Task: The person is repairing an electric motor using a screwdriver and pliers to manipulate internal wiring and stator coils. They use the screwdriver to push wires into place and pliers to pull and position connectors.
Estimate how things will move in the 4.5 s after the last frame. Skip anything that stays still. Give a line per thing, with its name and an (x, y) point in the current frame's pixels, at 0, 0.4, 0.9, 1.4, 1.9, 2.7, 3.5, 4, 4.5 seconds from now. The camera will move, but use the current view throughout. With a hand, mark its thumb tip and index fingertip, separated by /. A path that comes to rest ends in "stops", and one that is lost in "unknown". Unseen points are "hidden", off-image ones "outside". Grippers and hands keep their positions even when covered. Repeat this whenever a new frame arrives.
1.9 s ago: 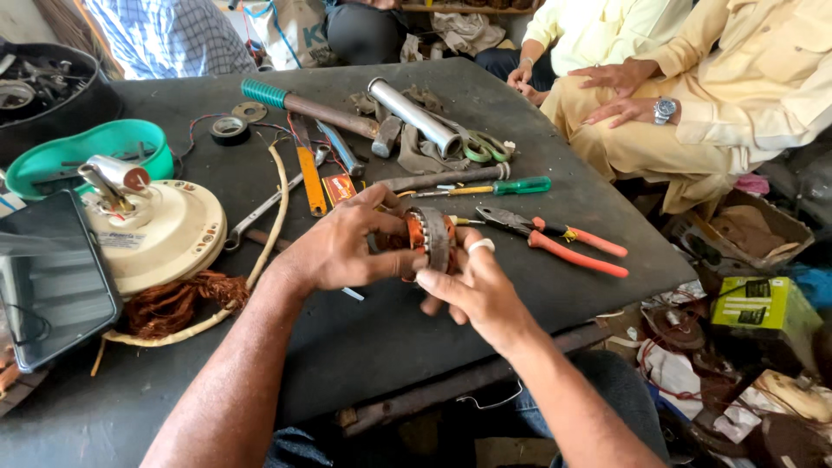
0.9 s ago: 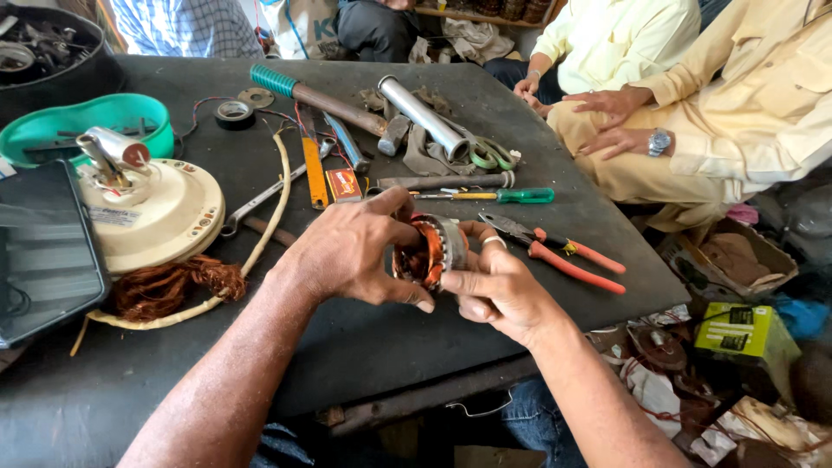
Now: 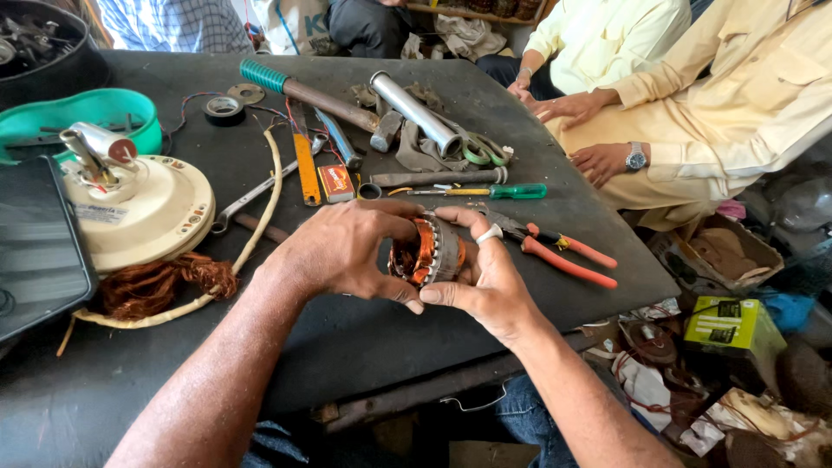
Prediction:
motor stator with copper coils: (426, 252) (429, 251) (427, 245) (425, 246) (424, 251) (407, 237) (399, 247) (397, 256) (393, 253)
tester screwdriver with red cap: (445, 220) (445, 220) (445, 220) (445, 220) (445, 220) (445, 220) (459, 231) (471, 215) (471, 286)
left hand: (415, 313)/(414, 241) (421, 307)/(411, 247) (413, 301)/(396, 259) (339, 296)/(343, 286) (350, 173)/(327, 111) (383, 220)/(408, 191) (422, 241)/(416, 215) (425, 239)/(422, 219) (425, 233)/(420, 215)
right hand: (424, 297)/(438, 213) (428, 292)/(443, 211) (422, 285)/(443, 210) (426, 278)/(449, 210) (422, 284)/(445, 217) (473, 266)/(483, 227) (457, 243)/(463, 226) (473, 232)/(482, 222) (503, 301)/(475, 268)

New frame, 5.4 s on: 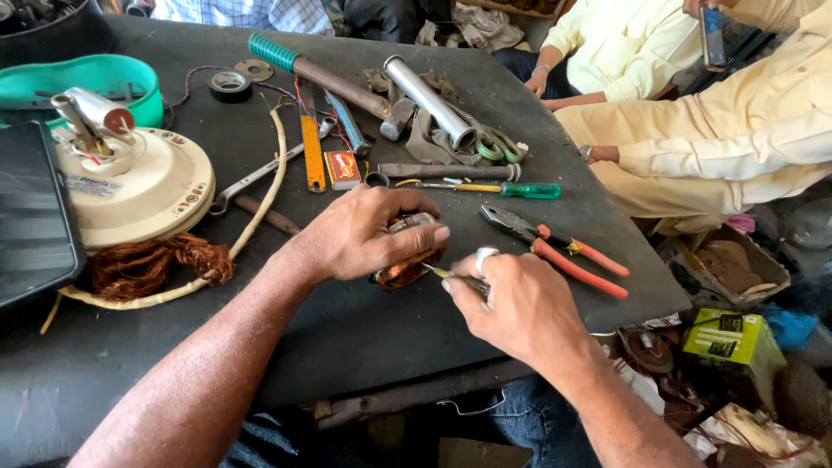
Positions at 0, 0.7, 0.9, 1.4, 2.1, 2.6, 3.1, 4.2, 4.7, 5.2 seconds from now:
motor stator with copper coils: (407, 254) (408, 253) (405, 254) (412, 253) (412, 251) (412, 255) (409, 253) (388, 245) (380, 238) (396, 252)
tester screwdriver with red cap: (463, 279) (444, 261) (451, 268) (463, 275) (473, 276) (463, 269) (457, 279) (451, 283) (445, 280) (468, 276)
left hand: (439, 236)/(429, 222) (442, 239)/(430, 229) (435, 231)/(424, 241) (436, 228)/(428, 218) (442, 229)/(431, 221) (448, 227)/(434, 220) (441, 219)/(427, 218) (404, 207)/(415, 204) (389, 191)/(404, 198) (410, 214)/(420, 220)
right hand: (451, 285)/(460, 277) (444, 265)/(473, 266) (444, 261)/(462, 276) (460, 275)/(467, 271) (458, 284)/(465, 275) (446, 281)/(454, 268) (442, 286)/(450, 276) (447, 270)/(446, 281) (430, 274)/(438, 276) (400, 272)/(406, 269)

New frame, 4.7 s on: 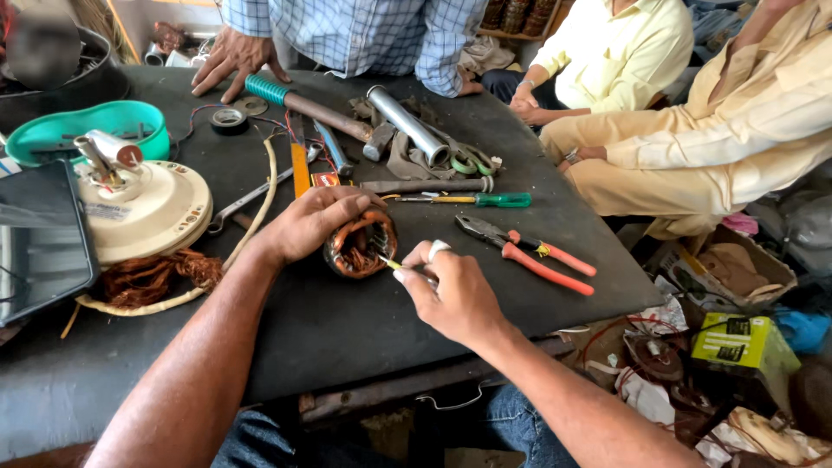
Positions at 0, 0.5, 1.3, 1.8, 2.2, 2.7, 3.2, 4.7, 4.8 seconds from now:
motor stator with copper coils: (360, 242) (372, 251) (375, 254) (376, 259) (369, 253) (373, 256) (379, 259) (369, 294) (371, 292)
tester screwdriver with red cap: (416, 273) (436, 269) (469, 264) (420, 290) (380, 268) (459, 273) (479, 275) (461, 259) (461, 259)
red-handled pliers: (519, 246) (519, 246) (519, 246) (519, 246) (519, 246) (519, 246) (519, 246) (471, 376) (443, 377)
left hand: (364, 199)/(381, 205) (380, 216)/(393, 222) (386, 230)/(397, 222) (388, 231)/(396, 224) (378, 215)/(385, 222) (375, 217)/(393, 220) (387, 216)/(408, 225) (362, 243)/(359, 236) (362, 247)/(361, 240)
right hand: (402, 269)/(411, 271) (374, 268)/(379, 265) (463, 265)/(467, 254) (406, 281)/(413, 277) (375, 275)/(387, 268) (449, 265)/(463, 262) (487, 273)/(495, 274) (482, 448)/(495, 415) (455, 447)/(473, 406)

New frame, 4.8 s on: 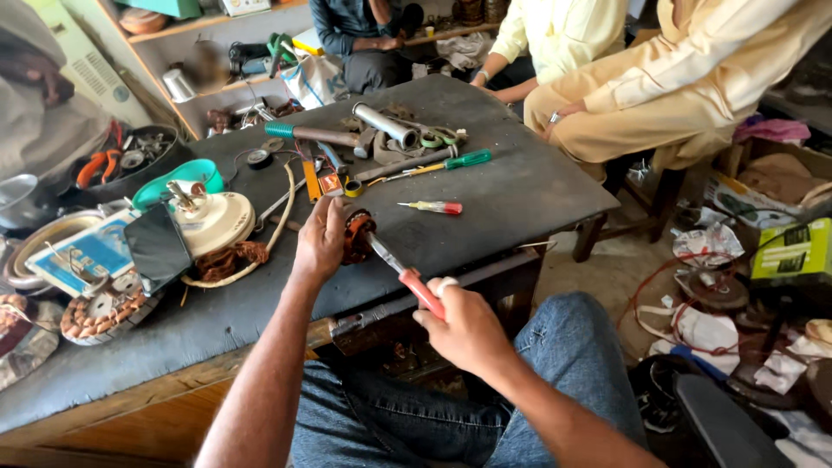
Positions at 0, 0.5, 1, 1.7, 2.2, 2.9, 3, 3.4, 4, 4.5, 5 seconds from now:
red-handled pliers: (410, 277) (390, 273) (391, 267) (385, 291) (473, 234) (396, 280) (392, 273) (382, 266) (392, 268) (377, 274) (399, 291)
left hand: (337, 202)/(343, 202) (340, 208)/(339, 206) (377, 214)/(344, 213) (344, 215)/(347, 205) (348, 214)/(343, 205) (360, 214)/(345, 211) (361, 216)/(343, 212) (378, 227)/(350, 214) (364, 228)/(360, 211) (345, 211)/(358, 199) (353, 210)/(361, 200)
right hand: (418, 314)/(429, 289) (413, 321)/(413, 286) (409, 305)/(406, 264) (390, 298)/(365, 285) (482, 275)/(494, 268) (415, 323)/(417, 291) (411, 319)/(412, 287) (398, 311)/(399, 290) (401, 295)/(403, 288) (408, 301)/(397, 294) (436, 329)/(427, 313)

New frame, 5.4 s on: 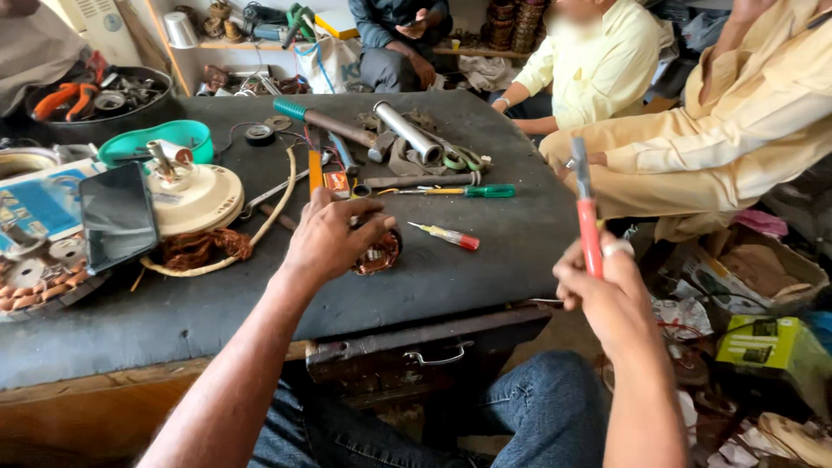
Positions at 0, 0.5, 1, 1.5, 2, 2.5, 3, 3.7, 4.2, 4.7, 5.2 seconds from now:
motor stator with copper coils: (373, 247) (382, 245) (385, 244) (369, 239) (383, 241) (370, 224) (370, 237) (355, 226) stops
tester screwdriver with red cap: (446, 235) (446, 235) (446, 235) (446, 235) (446, 235) (446, 235) (446, 235) (439, 226) (432, 259) (404, 248) (405, 239)
red-handled pliers: (586, 212) (507, 203) (506, 203) (507, 208) (510, 205) (503, 201) (502, 206) (500, 194) stops
left hand: (392, 223)/(378, 203) (392, 278)/(371, 200) (376, 268)/(380, 204) (385, 268)/(362, 192) (379, 233)/(396, 212) (379, 184)/(392, 202) (371, 208)/(383, 211) (362, 199)/(377, 202) (377, 202)/(383, 202) (386, 200)/(392, 203) (381, 212)/(388, 207)
right hand: (564, 273)/(565, 242) (507, 236)/(522, 227) (513, 236)/(521, 234) (513, 236)/(523, 236) (512, 236)/(523, 235) (512, 230)/(518, 229) (515, 235)/(520, 231) (430, 234)/(441, 216) (419, 255)/(423, 239) (388, 248)/(391, 241) (392, 245)/(396, 234)

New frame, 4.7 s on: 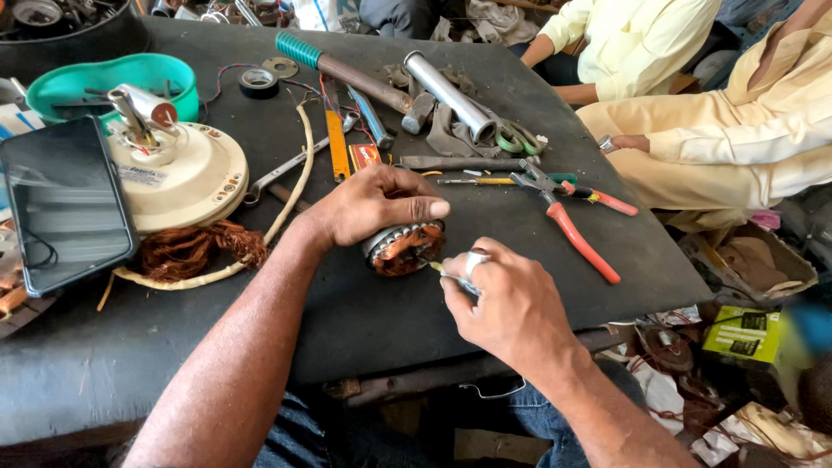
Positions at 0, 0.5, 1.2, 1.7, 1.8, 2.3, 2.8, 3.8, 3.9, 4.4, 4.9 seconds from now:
tester screwdriver with red cap: (462, 279) (462, 266) (469, 256) (470, 275) (467, 280) (463, 266) (458, 257) (428, 259) (433, 261) (459, 267) (458, 268)
left hand: (440, 212)/(438, 210) (432, 228)/(434, 216) (425, 211)/(430, 202) (420, 219)/(425, 207) (421, 225)/(424, 213) (426, 221)/(428, 211) (428, 209)/(427, 204) (427, 219)/(431, 210) (429, 219)/(431, 210) (433, 213)/(426, 208) (423, 209)/(423, 205)
right hand: (444, 281)/(447, 270) (447, 275)/(453, 262) (460, 258)/(470, 255) (455, 285)/(459, 268) (451, 288)/(450, 267) (449, 275)/(448, 267) (446, 269)/(447, 258) (443, 267)/(445, 259) (439, 269)/(441, 264) (433, 277)/(434, 264) (435, 273)/(441, 266)

